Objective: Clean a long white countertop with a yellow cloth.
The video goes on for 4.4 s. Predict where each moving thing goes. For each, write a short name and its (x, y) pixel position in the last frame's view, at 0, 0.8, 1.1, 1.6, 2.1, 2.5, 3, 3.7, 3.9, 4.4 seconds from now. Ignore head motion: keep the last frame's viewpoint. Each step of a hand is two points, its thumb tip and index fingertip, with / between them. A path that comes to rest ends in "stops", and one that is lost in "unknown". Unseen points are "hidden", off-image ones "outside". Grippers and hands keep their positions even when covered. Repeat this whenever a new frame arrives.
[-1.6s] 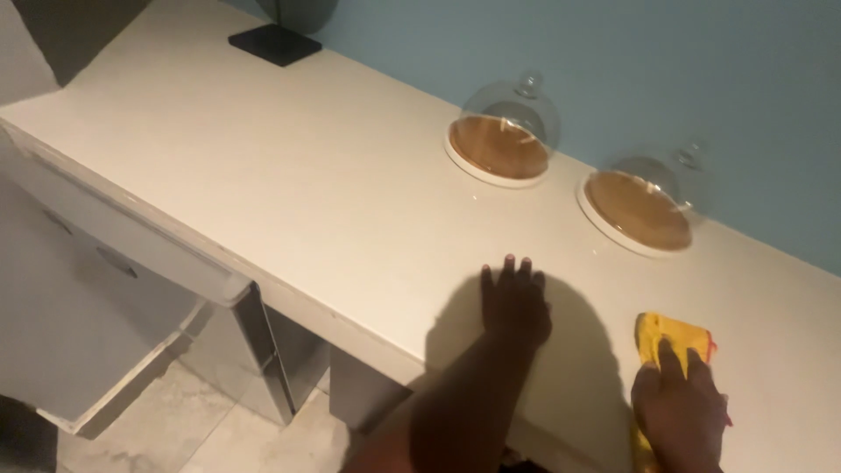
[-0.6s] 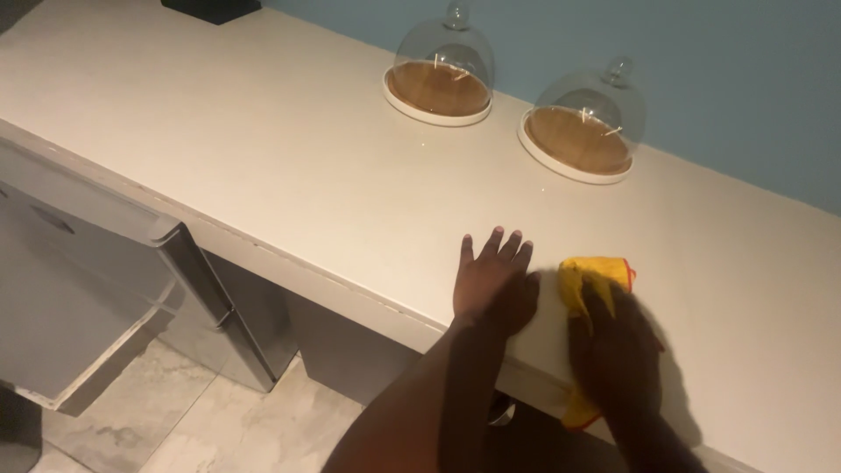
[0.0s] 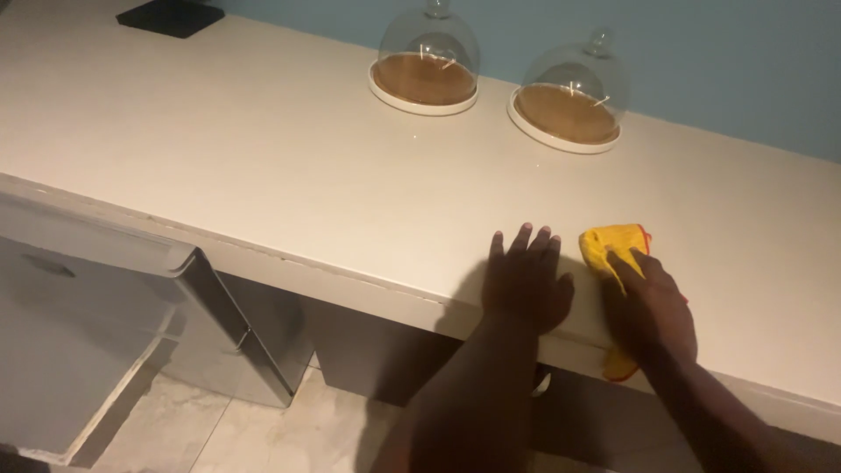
yellow cloth with red trim: (618, 265) (650, 278) (655, 280) (646, 302) (639, 293) (710, 305) (693, 297) (611, 274) (647, 282) (620, 272)
left hand: (567, 279)/(552, 239) (609, 287)/(585, 242) (612, 286)/(591, 243) (603, 279)/(588, 253) (595, 283)/(585, 254) (592, 286)/(579, 255) (579, 283)/(563, 254) (577, 294)/(571, 258) (569, 293)/(572, 256) (564, 282)/(567, 249)
right hand: (606, 278)/(610, 253) (640, 286)/(652, 268) (644, 288)/(659, 270) (648, 325)/(647, 294) (649, 327)/(644, 280) (685, 317)/(706, 295) (666, 328)/(675, 332) (609, 300)/(607, 283) (651, 316)/(653, 308) (620, 301)/(613, 265)

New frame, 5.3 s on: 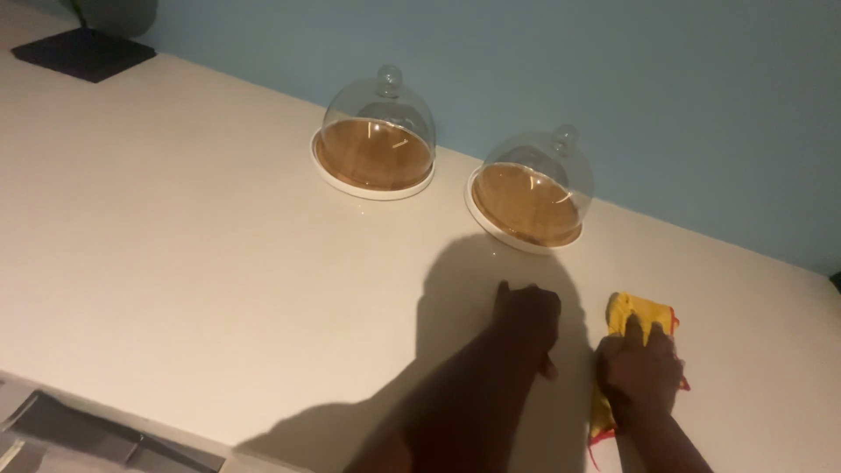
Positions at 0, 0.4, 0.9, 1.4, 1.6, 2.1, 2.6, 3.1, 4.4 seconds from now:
yellow cloth with red trim: (640, 335) (618, 327) (587, 307) (608, 291) (677, 285) (674, 270) (673, 268) (686, 280) (603, 234)
left hand: (546, 338)/(542, 329) (549, 331)/(544, 306) (536, 363)/(544, 308) (576, 313)/(572, 292) (609, 296)/(597, 270) (593, 307)/(586, 258) (597, 310)/(589, 263) (593, 307)/(583, 268) (645, 257)/(640, 256)
right hand: (608, 348)/(637, 317) (608, 347)/(616, 321) (584, 329)/(588, 300) (610, 325)/(603, 303) (656, 303)/(661, 298) (661, 280)/(665, 259) (658, 280)/(661, 266) (685, 293)/(685, 273) (620, 268)/(631, 249)

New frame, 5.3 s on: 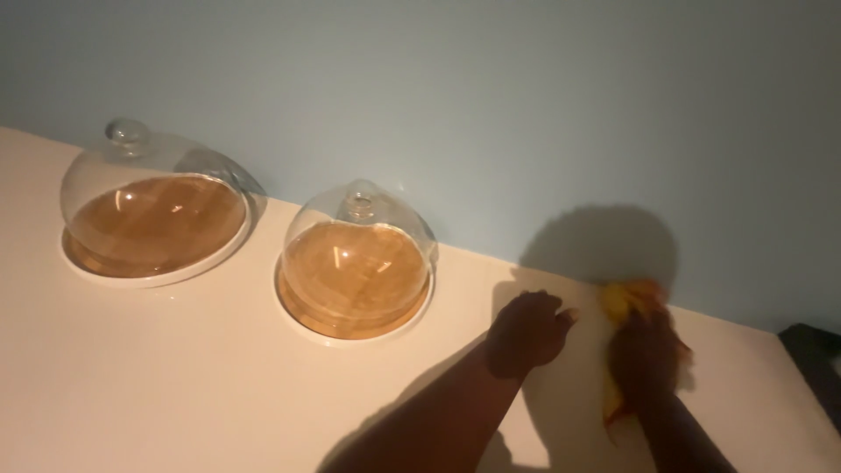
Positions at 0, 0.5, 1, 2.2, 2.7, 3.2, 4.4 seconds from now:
yellow cloth with red trim: (636, 315) (680, 348) (649, 356) (697, 367) (697, 358) (642, 355) (602, 388)
left hand: (572, 312)/(559, 303) (568, 368)/(557, 320) (565, 381)/(552, 324) (566, 382)/(554, 326) (566, 379)/(553, 325) (566, 376)/(555, 321) (539, 405)/(539, 357)
right hand: (611, 325)/(616, 301) (649, 365)/(653, 349) (642, 389)/(638, 356) (670, 376)/(688, 348) (662, 377)/(664, 349) (640, 390)/(634, 356) (613, 418)/(604, 392)

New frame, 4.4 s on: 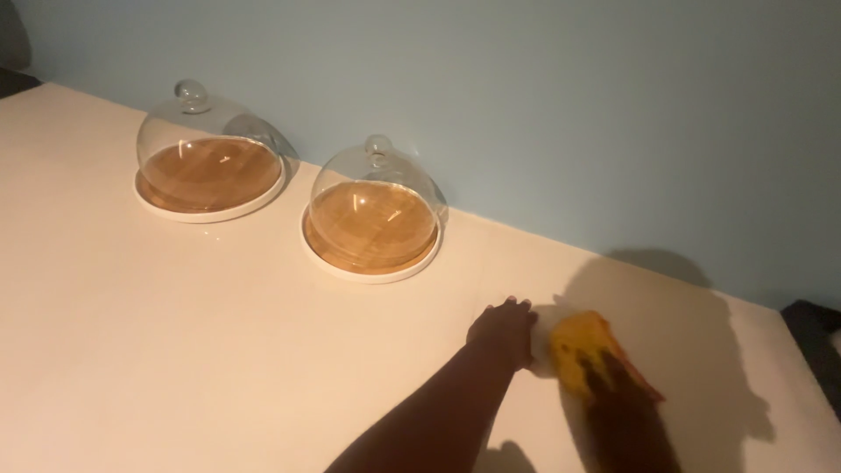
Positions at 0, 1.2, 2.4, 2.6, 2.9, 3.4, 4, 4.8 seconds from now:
yellow cloth with red trim: (591, 356) (543, 378) (535, 391) (605, 413) (611, 387) (674, 458) outside (599, 467)
left hand: (527, 362)/(532, 322) (492, 432)/(499, 347) (488, 420)/(493, 348) (491, 416)/(498, 335) (499, 386)/(495, 342) outside/(531, 447) outside/(526, 408) outside/(523, 405)
right hand: (598, 383)/(594, 360) (594, 405)/(607, 375) (528, 439)/(531, 393) (590, 459)/(586, 421) (590, 412)/(598, 387) outside/(647, 471) outside outside

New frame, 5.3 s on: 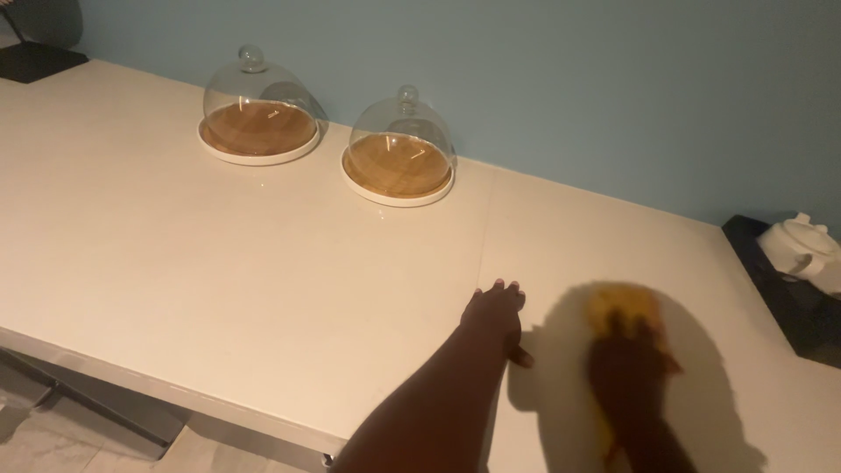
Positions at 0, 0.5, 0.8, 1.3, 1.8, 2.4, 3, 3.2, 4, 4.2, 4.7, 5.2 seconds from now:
yellow cloth with red trim: (626, 323) (640, 327) (555, 310) (577, 297) (642, 313) (627, 313) (641, 335) (628, 320) (559, 320) (619, 350) (552, 332) (591, 336)
left hand: (526, 371)/(520, 294) (524, 366)/(520, 291) (526, 364)/(514, 285) (526, 370)/(523, 299) (526, 366)/(521, 292) (525, 370)/(522, 294) (521, 369)/(518, 293) (514, 368)/(512, 291) (521, 365)/(517, 294) (519, 369)/(515, 293) (513, 366)/(511, 298) (553, 359)/(539, 316)
right hand: (599, 349)/(609, 340) (616, 346)/(624, 331) (552, 348)/(547, 329) (565, 325)/(566, 302) (618, 323)/(633, 301) (612, 353)/(615, 345) (611, 371)/(618, 343) (602, 339)/(616, 328) (555, 351)/(552, 322) (610, 388)/(603, 358) (552, 371)/(543, 348) (585, 374)/(590, 360)

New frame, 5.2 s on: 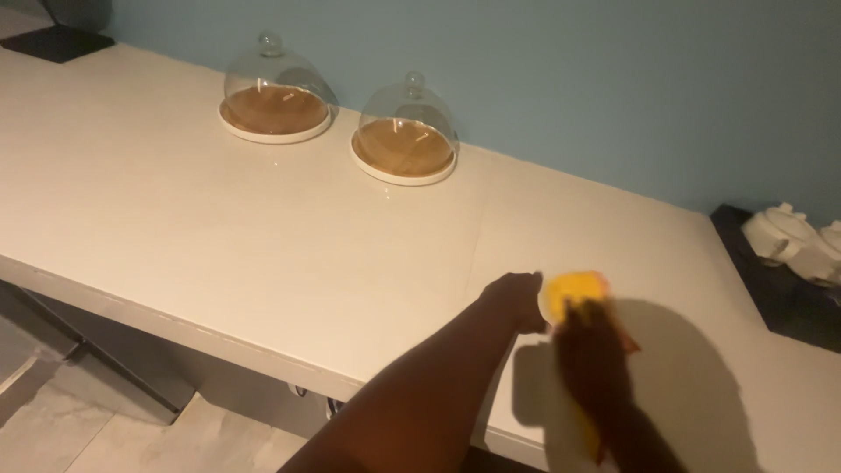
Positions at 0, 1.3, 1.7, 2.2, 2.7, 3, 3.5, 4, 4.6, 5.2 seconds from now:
yellow cloth with red trim: (582, 309) (618, 354) (628, 344) (687, 357) (699, 350) (601, 318) (640, 315) (613, 286) (590, 262) (584, 240)
left hand: (546, 331)/(534, 293) (560, 397)/(561, 319) (561, 393)/(561, 317) (562, 394)/(561, 319) (566, 394)/(566, 316) (567, 394)/(564, 318) (571, 327)/(565, 299) (529, 260)/(519, 247) (502, 250)/(501, 250) (499, 241)/(500, 238)
right hand: (576, 343)/(580, 332) (612, 390)/(603, 365) (618, 372)/(624, 354) (654, 371)/(668, 355) (671, 365)/(674, 366) (602, 358)/(607, 347) (617, 326)/(633, 307) (594, 296)/(609, 277) (568, 270)/(586, 253) (568, 255)/(577, 244)

